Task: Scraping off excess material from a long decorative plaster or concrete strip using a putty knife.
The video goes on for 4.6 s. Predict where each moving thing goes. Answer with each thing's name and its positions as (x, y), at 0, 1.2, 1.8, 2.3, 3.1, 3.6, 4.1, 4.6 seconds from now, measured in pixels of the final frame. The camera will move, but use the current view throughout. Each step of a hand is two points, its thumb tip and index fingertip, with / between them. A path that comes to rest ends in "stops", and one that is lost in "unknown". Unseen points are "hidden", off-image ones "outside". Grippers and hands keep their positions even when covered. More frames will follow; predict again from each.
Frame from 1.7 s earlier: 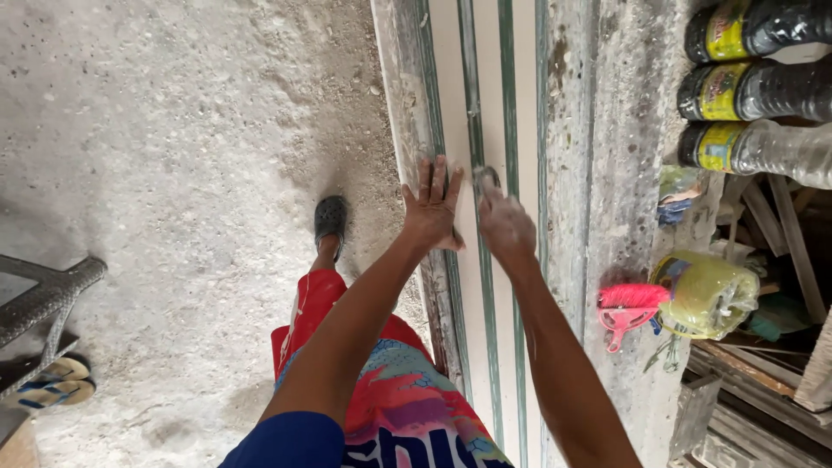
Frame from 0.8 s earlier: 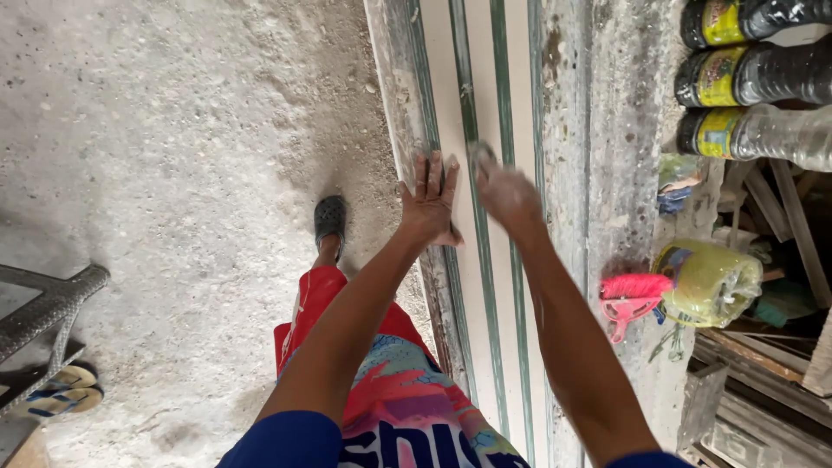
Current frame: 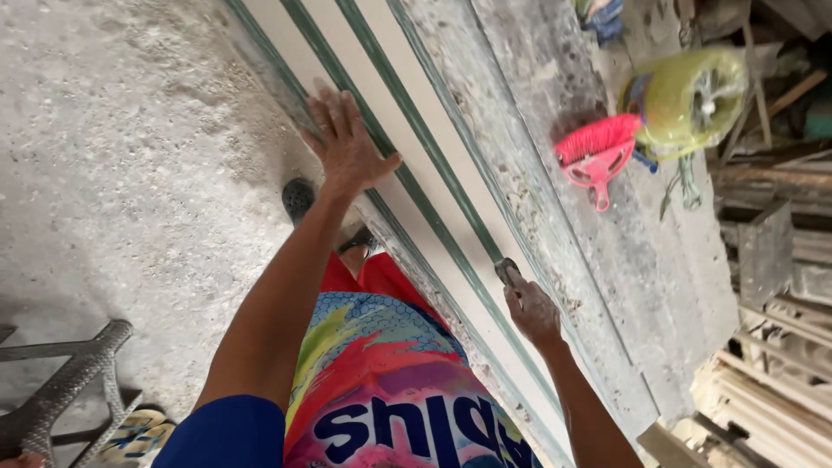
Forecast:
small metal putty knife: (510, 276) (437, 144) (490, 162) outside (384, 87) outside outside outside
left hand: (399, 158)/(341, 93) (403, 176)/(344, 90) (404, 171)/(345, 97) (404, 170)/(343, 92) (323, 78)/(325, 36) outside outside outside
right hand: (509, 293)/(513, 273) (435, 155)/(436, 133) (487, 164)/(491, 146) outside (383, 97)/(390, 73) outside outside (286, 9)/outside

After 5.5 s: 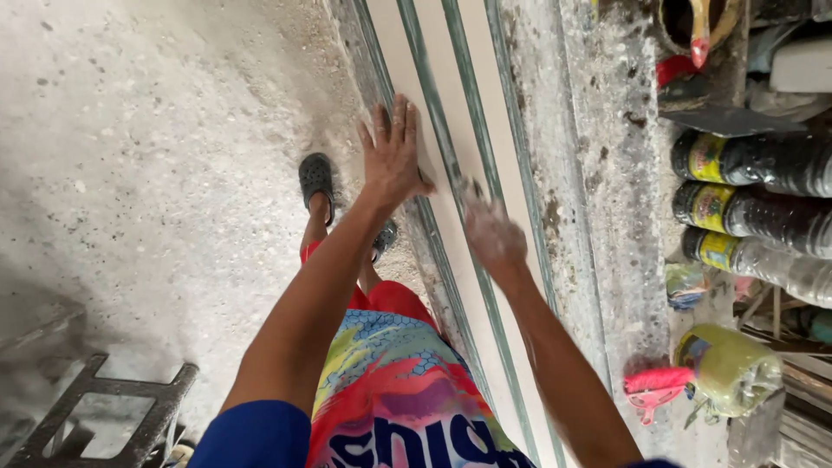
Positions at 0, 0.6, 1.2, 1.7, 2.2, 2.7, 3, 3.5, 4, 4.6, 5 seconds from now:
small metal putty knife: (472, 195) (466, 202) (482, 185) (471, 215) (450, 144) (453, 143) (445, 118) (446, 130) (445, 115) (415, 31) outside
left hand: (430, 202)/(407, 105) (433, 204)/(408, 108) (439, 204)/(428, 127) (401, 79)/(365, 21) (420, 131)/(369, 56) (417, 136)/(371, 56) (418, 138)/(371, 58) (416, 134)/(374, 54) (417, 132)/(370, 52) (415, 138)/(375, 57) (417, 137)/(377, 61)
right hand: (470, 216)/(472, 186) (462, 213)/(463, 185) (477, 204)/(483, 178) (470, 234)/(474, 210) (451, 161)/(452, 134) (450, 154)/(451, 132) (443, 124)/(447, 105) (443, 136)/(444, 114) (440, 117)/(444, 95) (413, 42)/(419, 24) outside

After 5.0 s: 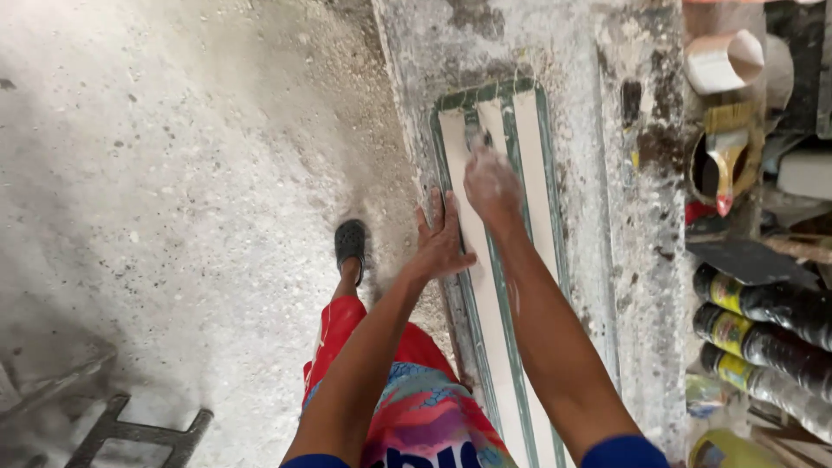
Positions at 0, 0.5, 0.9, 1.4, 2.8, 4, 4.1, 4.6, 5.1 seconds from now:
small metal putty knife: (478, 142) (472, 142) (476, 140) (483, 153) (492, 265) (491, 252) (482, 215) (499, 464) (439, 377)
left hand: (474, 266)/(445, 201) (474, 264)/(445, 199) (472, 266)/(445, 202) (473, 268)/(443, 203) (443, 169)/(475, 135) (435, 175)/(467, 134) (434, 174)/(466, 134) (449, 185)/(467, 137) (470, 372)/(495, 360)
right hand: (472, 161)/(477, 146) (466, 151)/(474, 132) (467, 150)/(474, 139) (476, 168)/(479, 152) (478, 266)/(490, 261) (484, 264)/(498, 254) (475, 234)/(486, 223) (489, 462)/(485, 461) (423, 379)/(421, 380)

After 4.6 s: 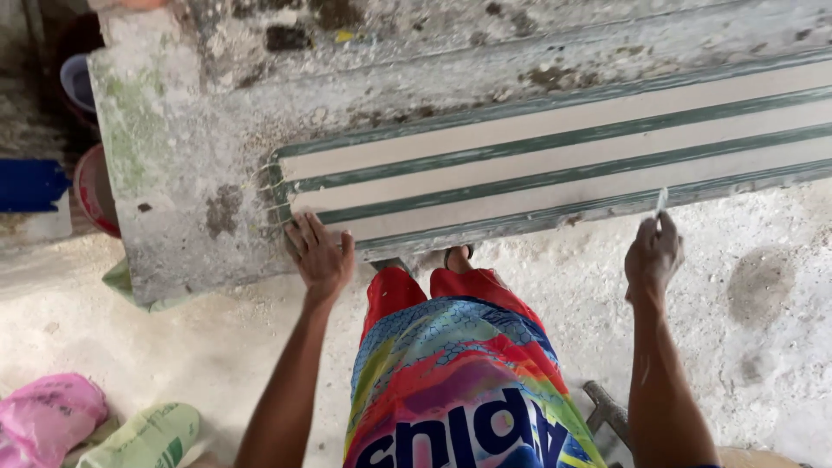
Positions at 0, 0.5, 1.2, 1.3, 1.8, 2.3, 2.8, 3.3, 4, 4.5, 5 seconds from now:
small metal putty knife: (660, 208) (560, 232) (708, 236) (714, 242) (686, 191) (697, 192) (665, 220) (577, 190) (433, 141) (305, 99) (276, 127)
long green mold with white plaster strips: (702, 131) (702, 131) (702, 131) (702, 131) (702, 131) (702, 131) (702, 131) (777, 138) (681, 151) stops
left hand: (354, 233)/(313, 213) (531, 243)/(529, 209) (528, 243)/(496, 219) (589, 282)/(568, 273) (356, 231)/(357, 239) (351, 226)/(357, 228) (373, 219)/(380, 217) (366, 261)/(375, 269) (310, 175)/(307, 170) (253, 129)/(242, 107) (247, 135)/(243, 112)
right hand: (649, 224)/(655, 219) (556, 251)/(558, 251) (683, 243)/(689, 237) (687, 242)/(691, 240) (696, 182)/(678, 187) (708, 179)/(678, 194) (670, 211)/(647, 222) (698, 202)/(698, 223) (459, 156)/(452, 140) (334, 108)/(327, 100) (302, 132)/(294, 124)

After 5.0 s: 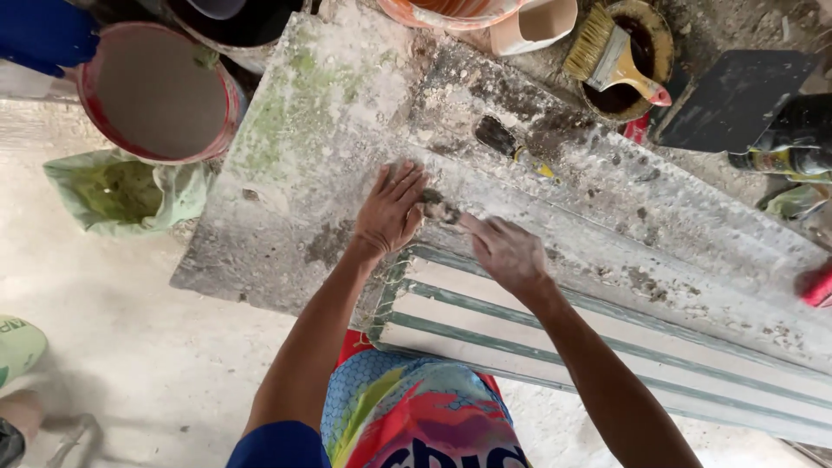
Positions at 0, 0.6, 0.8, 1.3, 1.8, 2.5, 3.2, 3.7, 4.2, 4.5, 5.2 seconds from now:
small metal putty knife: (450, 214) (467, 240) (531, 259) (511, 219) (487, 240) (495, 223) (557, 256) (594, 284) (653, 293) (654, 300) (709, 312)
left hand: (418, 204)/(422, 176) (409, 217)/(410, 181) (428, 239)/(427, 187) (407, 187)/(404, 158) (384, 195)/(380, 168) (454, 243)/(445, 224) (544, 260)/(551, 248) (588, 289)/(595, 276) (643, 296)/(647, 285) (649, 305)/(645, 291) (709, 317)/(703, 304)
right hand: (477, 240)/(468, 223) (488, 257)/(485, 243) (545, 279)/(541, 266) (524, 233)/(514, 224) (498, 252)/(490, 240) (485, 263)/(492, 254) (609, 343)/(627, 336) (658, 337)/(682, 336) (661, 338)/(681, 337) (661, 339)/(685, 338) (726, 364)/(749, 362)

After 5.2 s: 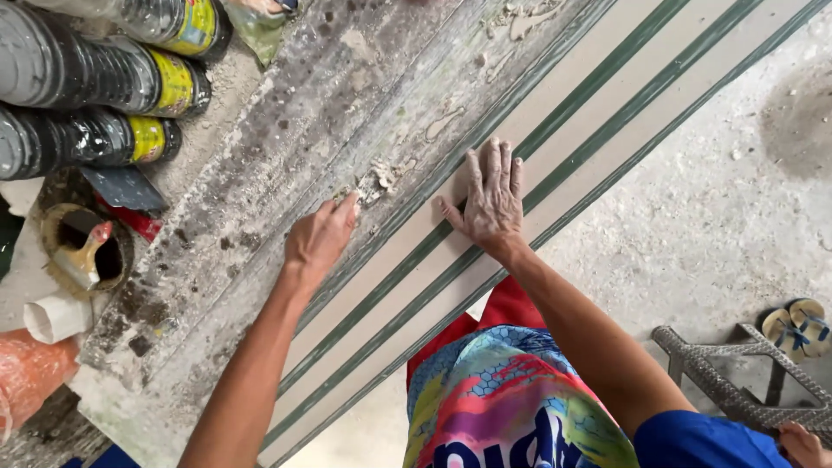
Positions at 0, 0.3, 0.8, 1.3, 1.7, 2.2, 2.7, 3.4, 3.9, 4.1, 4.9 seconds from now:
small metal putty knife: (363, 195) (349, 218) (347, 231) (354, 228) (407, 156) (441, 107) (518, 24) (519, 46) outside (514, 62) outside
left hand: (348, 216)/(349, 199) (342, 241)/(341, 224) (340, 246)/(340, 228) (351, 241)/(349, 224) (394, 172)/(394, 156) (428, 136)/(428, 117) (504, 50)/(496, 37) (513, 66)/(509, 45) outside (513, 80)/(507, 61) outside
right hand: (440, 200)/(472, 149) (442, 202)/(474, 152) (441, 201)/(479, 150) (442, 198)/(481, 151) (494, 171)/(526, 129) (594, 85)/(634, 41) (588, 90)/(628, 43) (608, 83)/(649, 35) (696, 3)/outside (692, 3)/outside outside

